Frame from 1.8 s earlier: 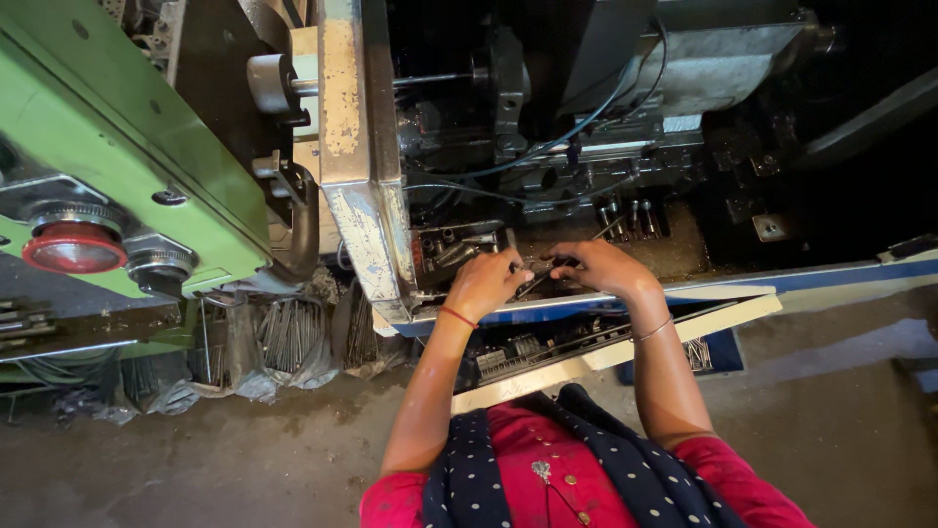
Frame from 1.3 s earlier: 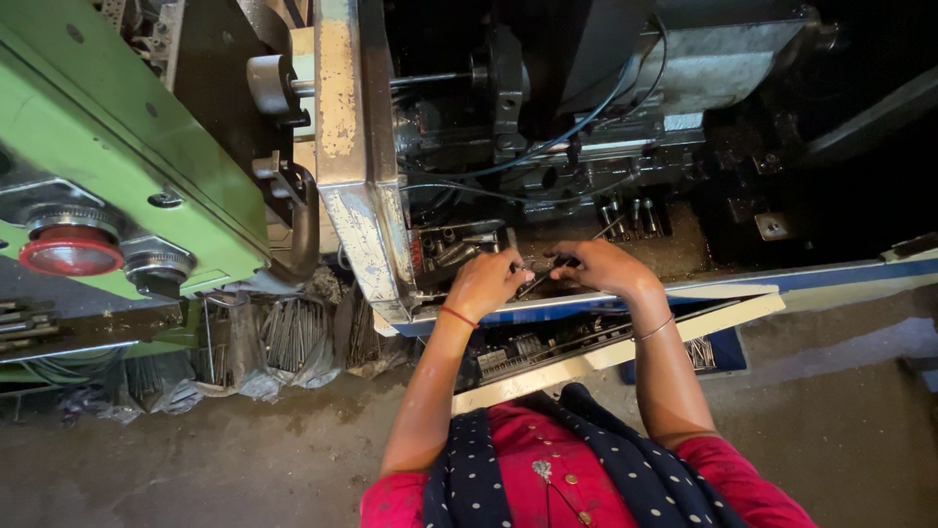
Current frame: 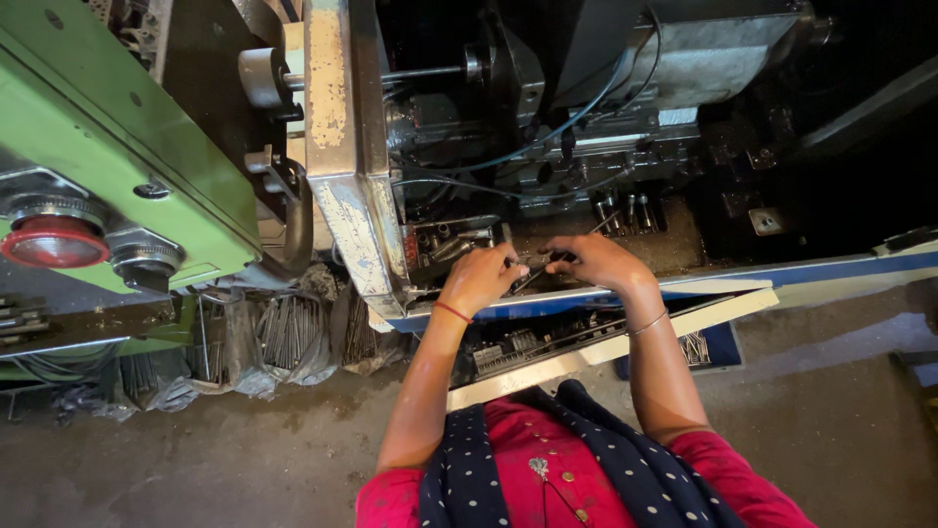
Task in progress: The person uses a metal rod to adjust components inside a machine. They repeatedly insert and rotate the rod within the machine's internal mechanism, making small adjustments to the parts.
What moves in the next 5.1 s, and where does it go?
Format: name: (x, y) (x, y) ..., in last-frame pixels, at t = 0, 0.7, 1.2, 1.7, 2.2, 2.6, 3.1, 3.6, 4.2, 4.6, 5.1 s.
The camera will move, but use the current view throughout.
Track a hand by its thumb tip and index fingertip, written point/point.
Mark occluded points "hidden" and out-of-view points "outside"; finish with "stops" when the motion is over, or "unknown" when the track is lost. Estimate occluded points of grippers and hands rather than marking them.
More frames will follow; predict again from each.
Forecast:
left hand: (524, 270)/(513, 265) (526, 271)/(514, 264) (528, 271)/(516, 264) (521, 268)/(516, 264) (516, 267)/(515, 261) (516, 265)/(514, 260) (526, 263)/(527, 257) (561, 266)/(557, 263) (557, 275)/(552, 277) stops
right hand: (544, 271)/(544, 247) (550, 272)/(548, 250) (551, 273)/(550, 251) (548, 271)/(546, 248) (552, 271)/(550, 245) (550, 270)/(549, 247) (561, 241)/(574, 240) (602, 264)/(613, 269) (613, 263)/(628, 281) (663, 262)/(676, 281) (679, 261)/(684, 282)

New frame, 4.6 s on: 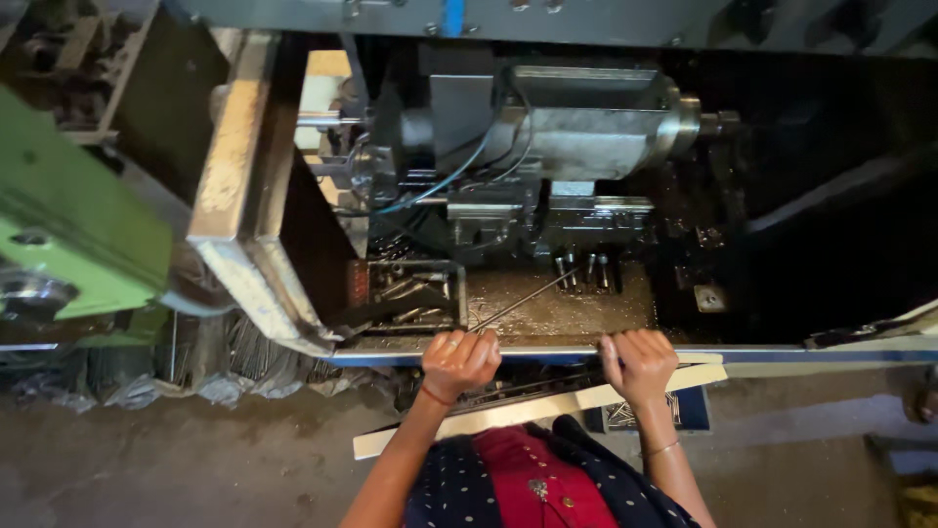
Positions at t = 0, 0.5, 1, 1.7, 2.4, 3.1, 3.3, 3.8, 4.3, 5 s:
left hand: (490, 339)/(488, 333) (491, 339)/(489, 333) (493, 342)/(487, 340) (485, 342)/(479, 343) (522, 337)/(512, 345) (523, 332)/(518, 324) (522, 334)/(517, 330) (523, 335)/(516, 336) stops
right hand: (605, 332)/(618, 353) (622, 333)/(628, 354) (626, 332)/(629, 349) (660, 325)/(661, 346) (597, 335)/(603, 346) (693, 340)/(698, 349) (699, 340)/(699, 353) (696, 346)/(695, 356) (652, 318)/(648, 336) (593, 317)/(602, 330)

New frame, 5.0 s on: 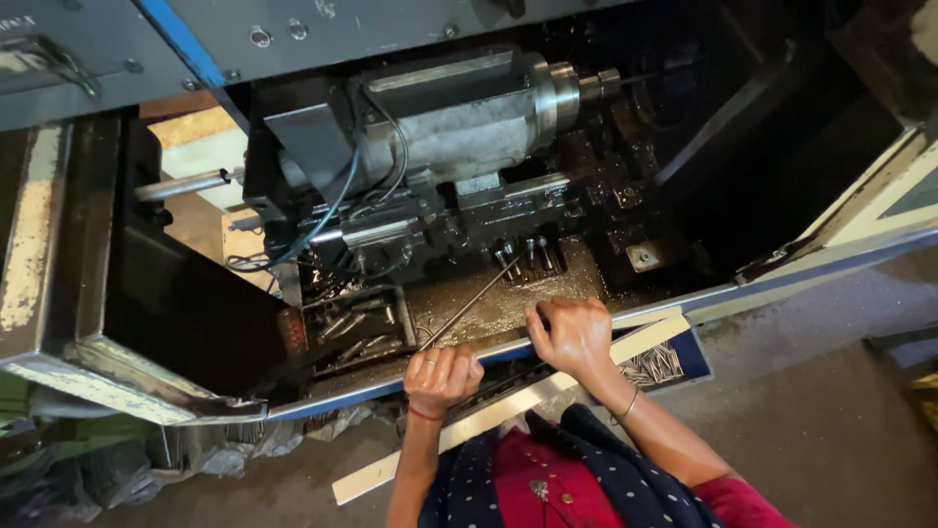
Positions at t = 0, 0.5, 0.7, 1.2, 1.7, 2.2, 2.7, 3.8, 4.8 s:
left hand: (466, 351)/(462, 348) (466, 348)/(459, 360) (468, 348)/(460, 354) (463, 336)/(460, 330) (471, 340)/(464, 332) (472, 337)/(461, 328) (469, 340)/(468, 328) (464, 336)/(453, 326) (465, 336)/(454, 324)
right hand: (527, 310)/(542, 320) (523, 310)/(539, 313) (506, 314)/(521, 310) (496, 316)/(515, 301) (507, 301)/(520, 294) stops

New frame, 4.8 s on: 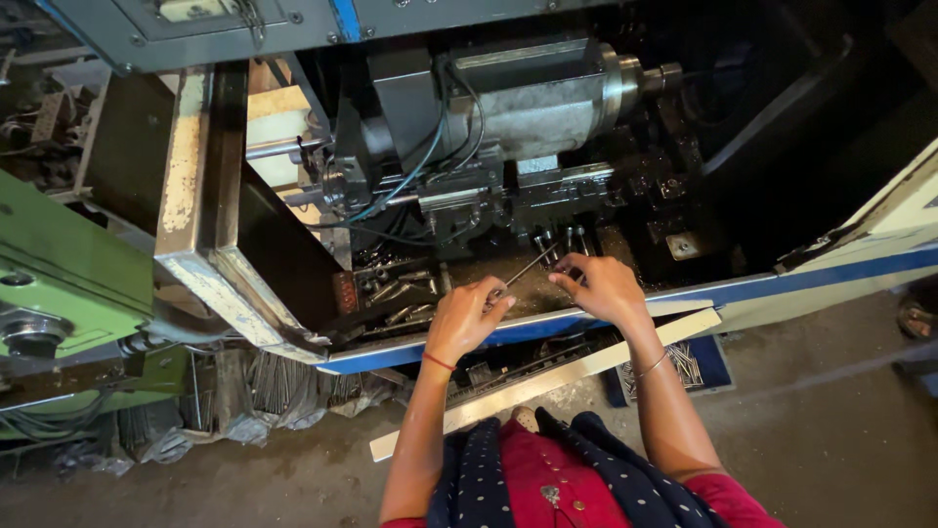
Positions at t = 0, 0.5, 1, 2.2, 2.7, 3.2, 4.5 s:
left hand: (513, 300)/(502, 291) (516, 301)/(503, 291) (513, 302)/(504, 297) (512, 303)/(502, 291) (511, 300)/(502, 289) (515, 308)/(505, 300) (531, 313)/(531, 294)

